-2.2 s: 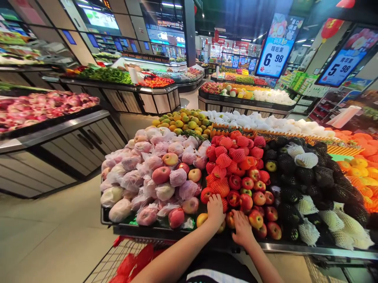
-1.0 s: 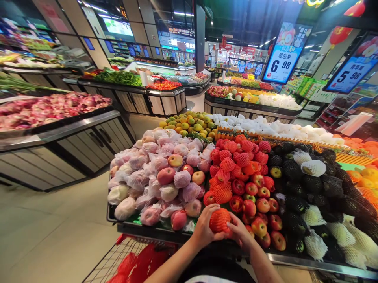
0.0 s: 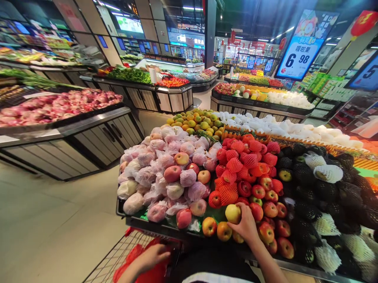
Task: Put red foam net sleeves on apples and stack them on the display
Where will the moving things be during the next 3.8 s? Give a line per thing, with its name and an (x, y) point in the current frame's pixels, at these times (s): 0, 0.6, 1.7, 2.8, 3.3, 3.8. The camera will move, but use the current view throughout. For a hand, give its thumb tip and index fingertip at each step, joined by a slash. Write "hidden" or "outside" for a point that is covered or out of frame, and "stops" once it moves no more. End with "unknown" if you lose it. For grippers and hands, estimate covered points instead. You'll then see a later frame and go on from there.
yellow apple: (233, 213) (222, 214) (217, 209) stops
red foam net sleeve: (215, 199) (215, 195) (234, 219) hidden hidden hidden
left hand: (168, 252)/(162, 257) (212, 203)/(216, 186) (234, 231)/(235, 215) unknown
right hand: (229, 221)/(235, 206) (226, 224)/(221, 205) (236, 226)/(234, 212) (225, 217)/(231, 207) (228, 221)/(232, 207) (233, 221)/(230, 208)

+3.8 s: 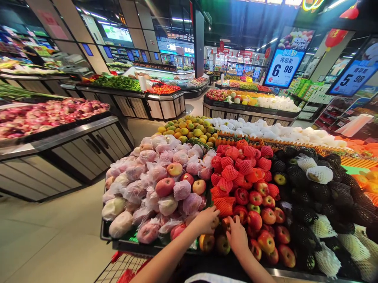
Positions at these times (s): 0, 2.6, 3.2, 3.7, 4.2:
right hand: (232, 233)/(228, 219) (209, 210)/(214, 200) (213, 208)/(219, 202) (225, 211)/(221, 205) (240, 217)/(234, 201)

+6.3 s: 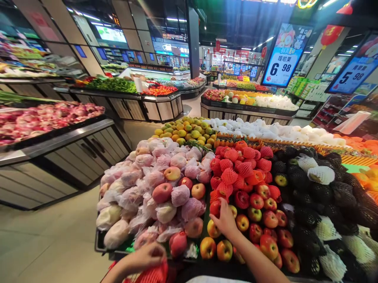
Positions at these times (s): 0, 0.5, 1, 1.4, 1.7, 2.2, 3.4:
red foam net sleeve: (224, 189) (224, 189) (226, 187) (227, 200) (230, 201) hidden hidden
yellow-red apple: hidden hidden hidden (218, 207) (221, 216) (234, 240) hidden
red foam net sleeve: hidden hidden hidden hidden hidden (233, 198) (243, 229)

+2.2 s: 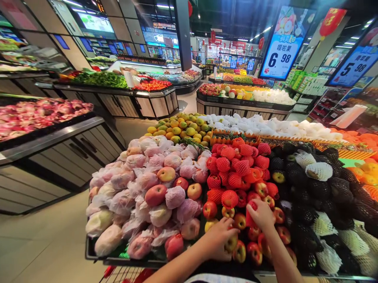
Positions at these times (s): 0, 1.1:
red foam net sleeve: (230, 199) (240, 232)
left hand: (231, 258)/(241, 234) (232, 239)/(237, 216)
right hand: (247, 202)/(251, 210) (246, 220)/(238, 217)

